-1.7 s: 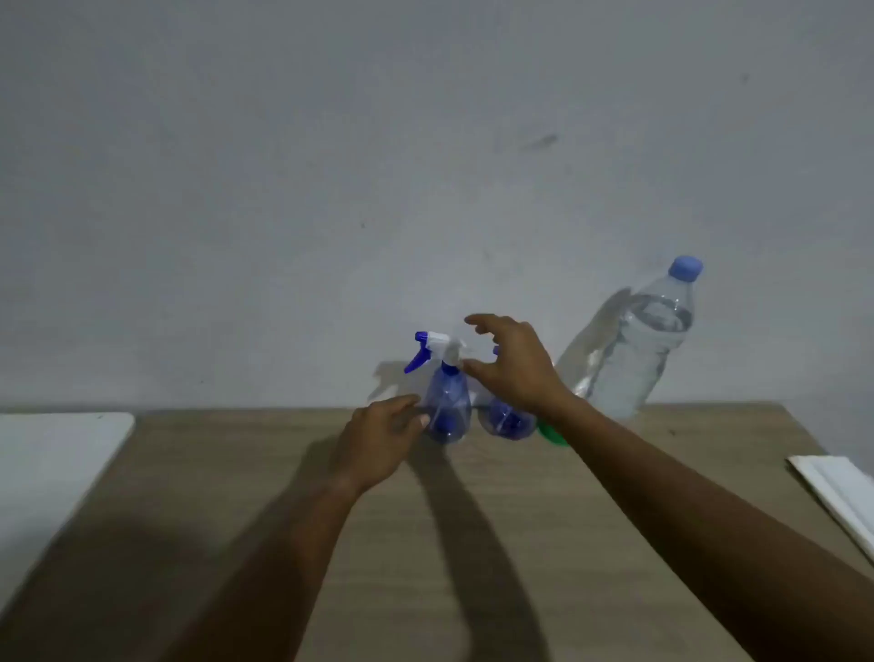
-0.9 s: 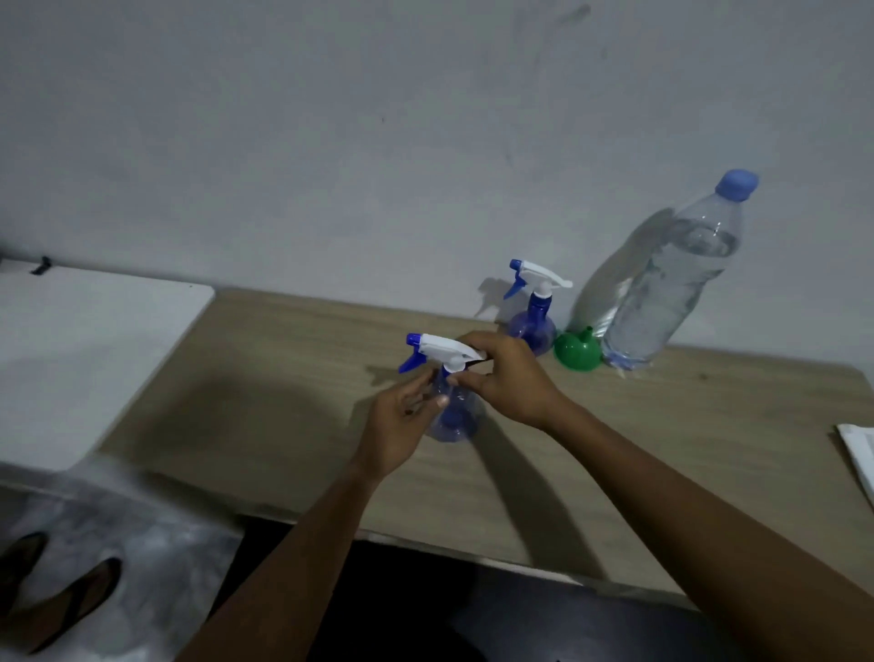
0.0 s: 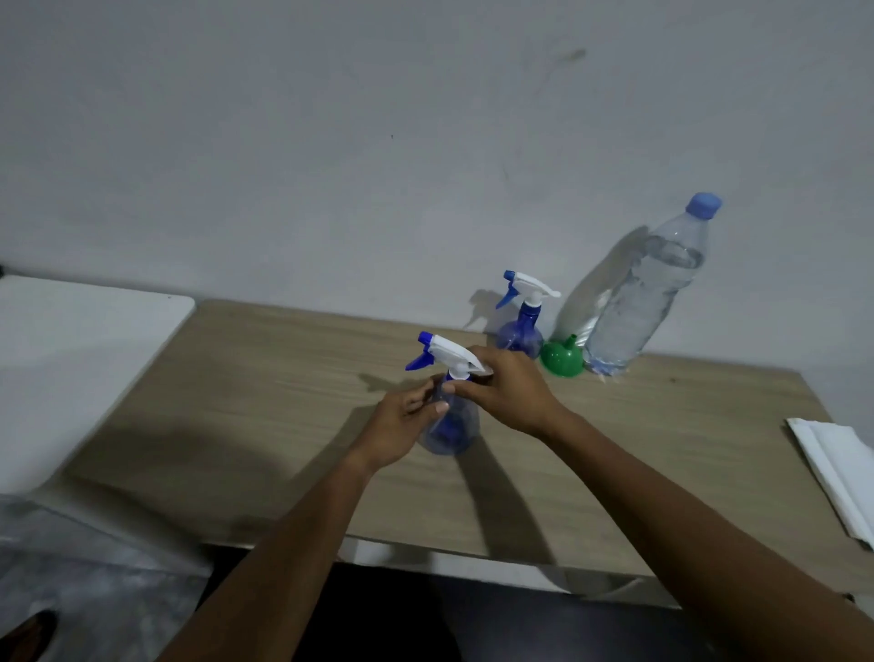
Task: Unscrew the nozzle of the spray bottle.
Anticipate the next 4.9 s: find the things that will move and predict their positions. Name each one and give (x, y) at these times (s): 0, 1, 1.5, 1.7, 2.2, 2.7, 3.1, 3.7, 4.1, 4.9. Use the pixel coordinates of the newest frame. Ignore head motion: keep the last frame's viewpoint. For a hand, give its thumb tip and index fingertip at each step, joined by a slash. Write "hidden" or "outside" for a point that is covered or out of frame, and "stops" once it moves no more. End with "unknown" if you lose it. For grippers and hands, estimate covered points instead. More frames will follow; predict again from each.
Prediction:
white and blue spray nozzle: (449, 355) (447, 356) (449, 353) (451, 352) (451, 352) (451, 353) (449, 356) (452, 349) (454, 334) (511, 345)
left hand: (439, 407)/(442, 378) (441, 405)/(443, 372) (438, 407)/(441, 378) (438, 408)/(444, 378) (440, 408)/(443, 377) (442, 407)/(446, 376) (441, 408)/(448, 377) (441, 408)/(445, 377) (438, 410)/(447, 379) (464, 411)/(458, 375)
right hand: (446, 384)/(461, 377) (456, 382)/(457, 367) (447, 383)/(466, 374) (461, 382)/(458, 373) (445, 388)/(466, 367) (457, 386)/(454, 366) (451, 387)/(467, 376) (446, 387)/(466, 369) (461, 372)/(456, 354) (520, 373)/(524, 353)

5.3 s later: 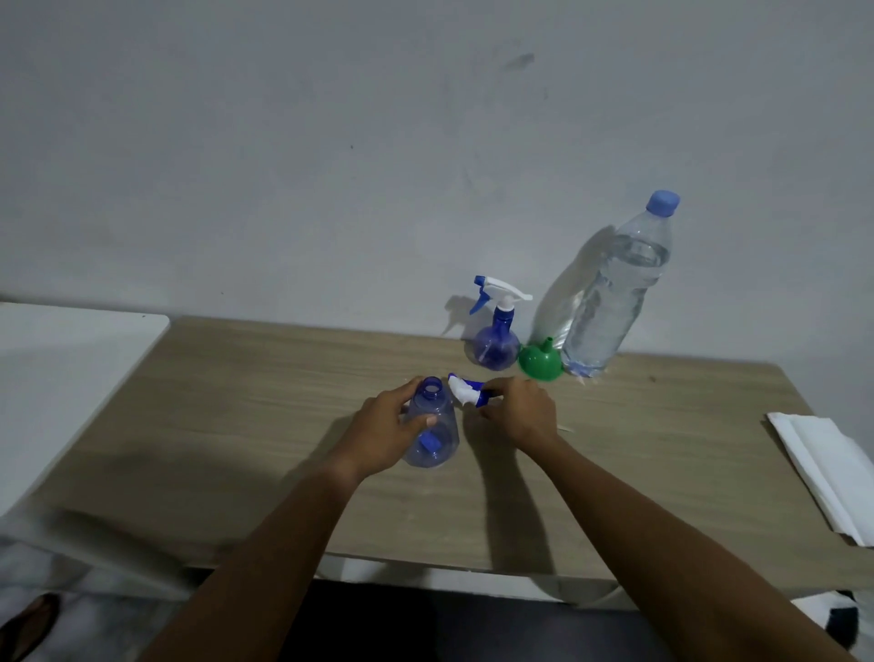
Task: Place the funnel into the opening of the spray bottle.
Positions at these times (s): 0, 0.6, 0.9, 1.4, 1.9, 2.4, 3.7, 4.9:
translucent blue spray bottle body: (430, 429) (432, 441) (455, 454) (465, 445) stops
green plastic funnel: (541, 360) (541, 360) (543, 357) (536, 369) (535, 374) (539, 455) (482, 384) (461, 378)
left hand: (433, 417)/(433, 380) (436, 435)/(441, 398) (458, 451)/(476, 410) (474, 438)/(475, 404) (470, 437)/(468, 399) (476, 441)/(468, 399) (468, 438)/(471, 412) (619, 377)/(613, 380)
right hand: (485, 409)/(480, 394) (489, 411)/(495, 392) (533, 374)/(546, 356) (540, 364)/(541, 349) (544, 375)/(552, 373) (545, 483)/(560, 473) (476, 431)/(487, 363) (660, 276)/(672, 257)

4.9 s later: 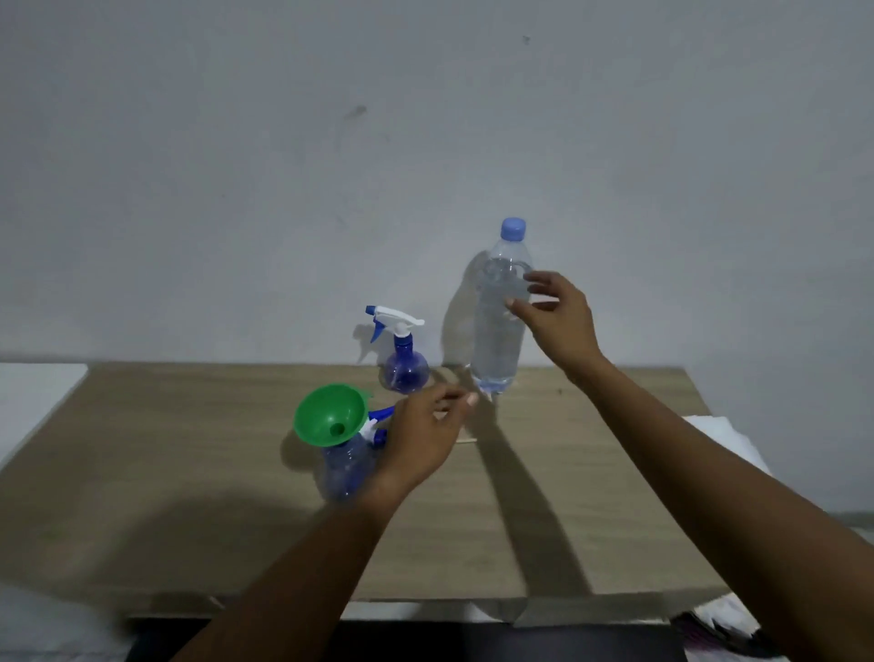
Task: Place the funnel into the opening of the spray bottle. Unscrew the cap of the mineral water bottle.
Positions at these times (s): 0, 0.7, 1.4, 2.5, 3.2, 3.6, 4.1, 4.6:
large clear water bottle: (501, 315) (507, 338) (485, 445) (448, 443) stops
light blue bottle cap: (512, 228) (520, 263) (490, 333) (445, 344) (441, 345) (442, 346) (443, 354) (443, 354)
left hand: (472, 398)/(472, 401) (520, 319)/(500, 278) (489, 414)/(477, 365) (453, 407)/(445, 359) (456, 411)/(442, 356) (456, 407)/(440, 352) (453, 403)/(442, 361) (449, 406)/(445, 373)
right hand: (507, 299)/(525, 279) (509, 277)/(514, 254) (475, 350)/(478, 335) (428, 349)/(429, 340) (430, 349)/(432, 340) (437, 351)/(448, 351) (419, 344)/(460, 337) (417, 341)/(454, 336)

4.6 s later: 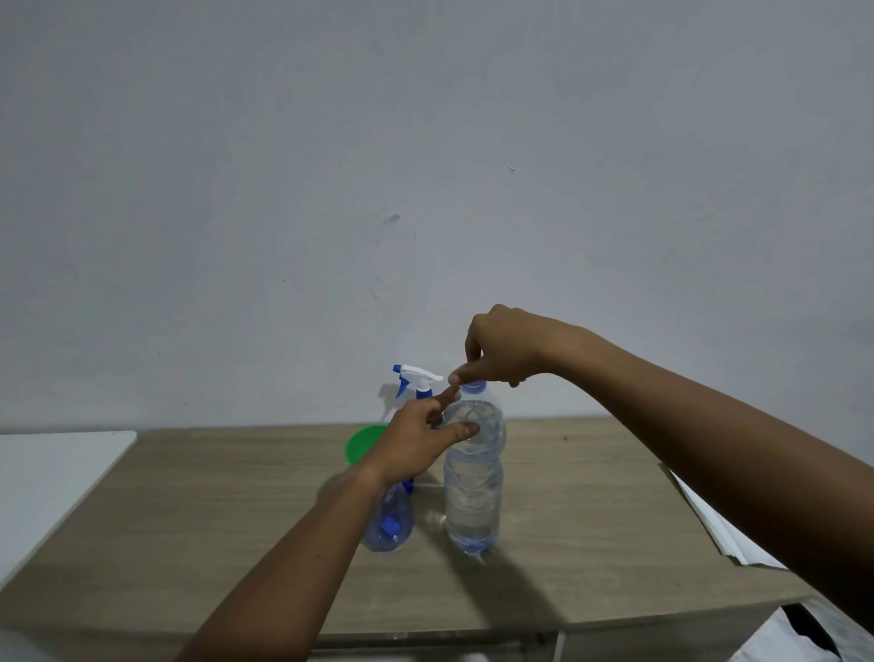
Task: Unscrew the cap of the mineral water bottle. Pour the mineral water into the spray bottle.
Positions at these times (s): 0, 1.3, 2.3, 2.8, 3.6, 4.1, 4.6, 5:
large clear water bottle: (474, 472) (480, 462) (460, 460) (457, 473) (495, 527) (494, 526) (502, 528) (505, 533)
light blue bottle cap: (472, 381) hidden hidden (492, 544) stops
left hand: (477, 426)/(471, 405) (475, 427)/(461, 387) (389, 510)/(373, 476) (390, 514)/(381, 479) (387, 509)/(383, 481) stops
right hand: (451, 374)/(477, 372) (499, 545)/(516, 489) (436, 462)/(474, 424) (442, 469)/(469, 419) (463, 514)/(454, 460) (452, 512)/(443, 460) (458, 516)/(448, 469) (463, 519)/(451, 476)

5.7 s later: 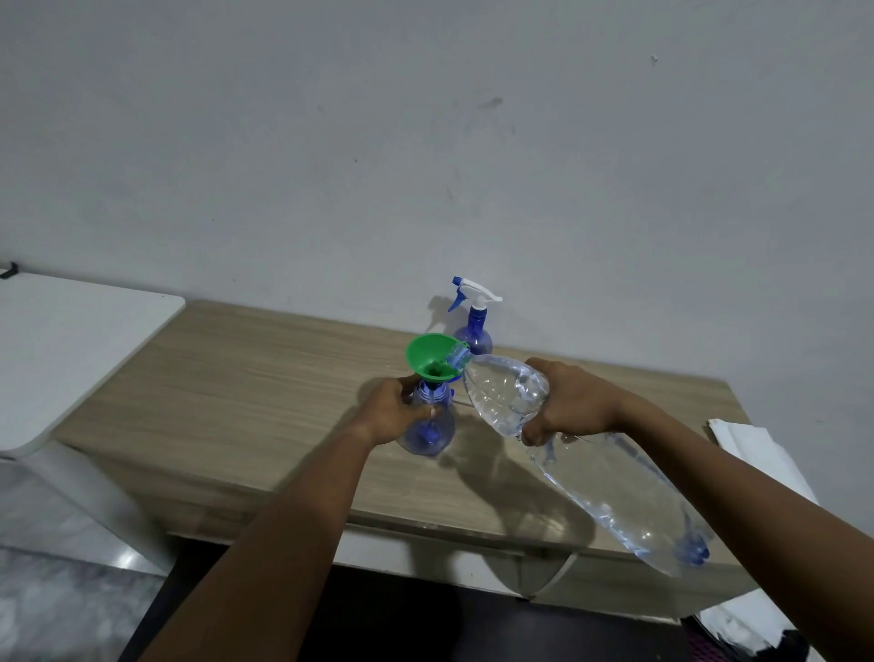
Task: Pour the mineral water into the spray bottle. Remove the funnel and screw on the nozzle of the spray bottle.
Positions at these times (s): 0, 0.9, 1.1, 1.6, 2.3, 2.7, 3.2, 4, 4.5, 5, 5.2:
translucent blue spray bottle body: (429, 424) (427, 425) (427, 425) (429, 423) (428, 423) (429, 424) (410, 433) (384, 422) (380, 410) stops
green plastic funnel: (434, 358) (434, 358) (434, 358) (434, 358) (434, 358) (434, 358) (434, 358) (408, 339) (436, 417) (434, 432) (437, 429)
large clear water bottle: (582, 459) (586, 457) (586, 456) (546, 406) (540, 374) (540, 376) (541, 364) stops
left hand: (435, 413)/(432, 385) (435, 414)/(432, 386) (435, 414)/(432, 385) (437, 416)/(435, 388) (434, 418)/(432, 392) (434, 417)/(434, 394) (413, 427)/(418, 402) (379, 417)/(388, 381) (378, 409)/(383, 372) stops
right hand: (527, 440)/(519, 398) (530, 437)/(522, 397) (531, 435)/(522, 396) (517, 395)/(528, 348) (512, 366)/(567, 331) (513, 375)/(559, 349) (478, 415)/(487, 409) (396, 379)/(424, 332) (424, 442)/(456, 404) (427, 445)/(441, 428) (438, 448)/(452, 422)

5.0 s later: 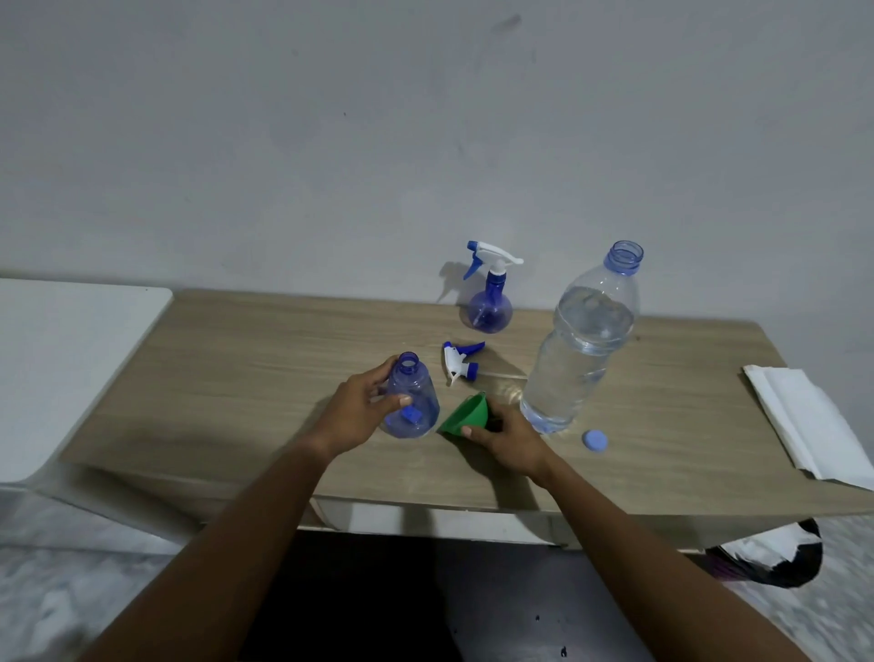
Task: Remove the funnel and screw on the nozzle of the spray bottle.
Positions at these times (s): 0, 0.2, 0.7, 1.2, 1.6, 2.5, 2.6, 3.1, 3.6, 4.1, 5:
white and blue spray nozzle: (457, 362) (457, 362) (456, 363) (456, 368) (447, 263) (424, 229) (414, 270) (411, 332) (402, 341) (404, 340) (407, 331)
right hand: (461, 432)/(471, 409) (473, 434)/(483, 402) (458, 363)/(461, 355) (460, 377)/(462, 363) (443, 294)/(440, 280) (417, 271)/(408, 261) (408, 299)/(402, 294) (412, 352)/(401, 336) (407, 364)/(394, 349) (410, 362)/(400, 351) (404, 368)/(410, 357)

